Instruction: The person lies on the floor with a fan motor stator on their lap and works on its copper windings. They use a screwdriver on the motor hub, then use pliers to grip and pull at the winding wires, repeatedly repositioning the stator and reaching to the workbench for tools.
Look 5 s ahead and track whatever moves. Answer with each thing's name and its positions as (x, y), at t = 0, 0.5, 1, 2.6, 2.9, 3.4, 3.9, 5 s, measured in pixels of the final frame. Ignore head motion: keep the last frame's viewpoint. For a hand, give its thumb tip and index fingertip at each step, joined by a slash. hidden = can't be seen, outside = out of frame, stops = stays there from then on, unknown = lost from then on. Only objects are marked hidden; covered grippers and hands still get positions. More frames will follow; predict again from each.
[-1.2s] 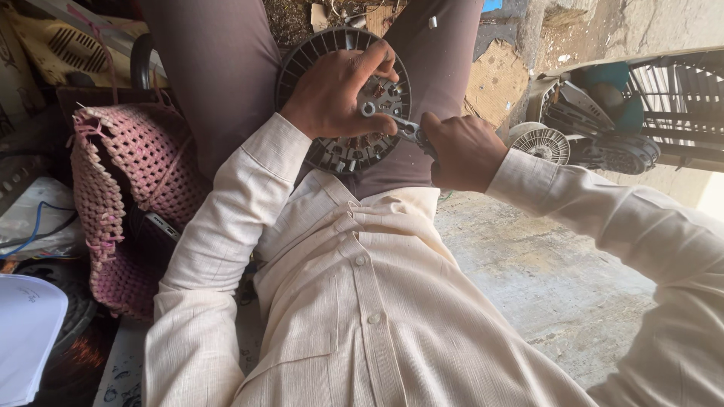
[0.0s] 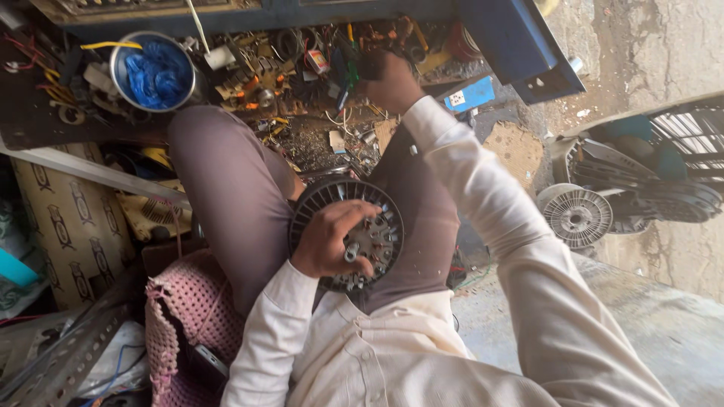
fan motor stator with copper windings: (362, 242) (355, 245) (364, 250) (348, 251) (357, 253) (377, 259) (374, 258) (375, 265)
metal pliers: (364, 68) (344, 86) (344, 86) (344, 86) (344, 86) (344, 86) hidden hidden
green-handled screwdriver: (351, 59) (351, 59) (351, 59) hidden (509, 154) (493, 193) (398, 169) (404, 196)
left hand: (379, 276)/(380, 208) (371, 274)/(370, 214) (299, 263)/(356, 206) (357, 271)/(326, 214) (383, 289)/(343, 225) (368, 292)/(387, 208) (376, 238)/(356, 201) (384, 226)/(370, 209)
right hand: (324, 71)/(339, 44) (333, 81)/(340, 46) (411, 267)/(366, 207) unknown

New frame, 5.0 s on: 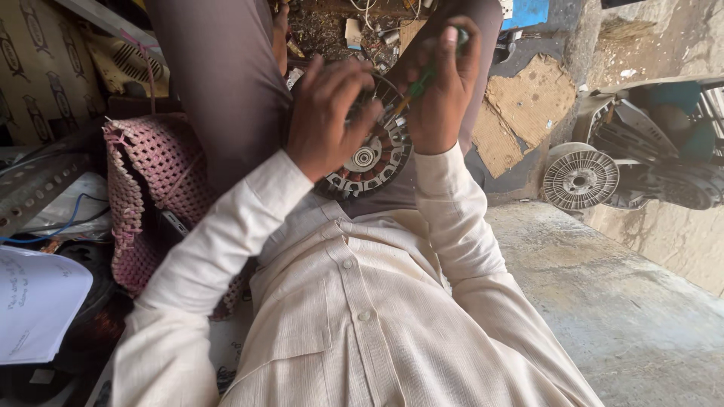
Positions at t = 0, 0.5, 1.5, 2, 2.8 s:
green-handled screwdriver: (412, 93) (413, 110) (414, 109) (519, 124) (360, 77)
left hand: (382, 112)/(371, 88) (367, 202)/(385, 114) (368, 193)/(376, 120) (369, 204)/(381, 146) (378, 164)/(358, 131)
right hand: (458, 19)/(451, 10) (479, 25)/(463, 45) (461, 51)/(447, 71) (509, 104)/(508, 101) (329, 71)/(332, 60)

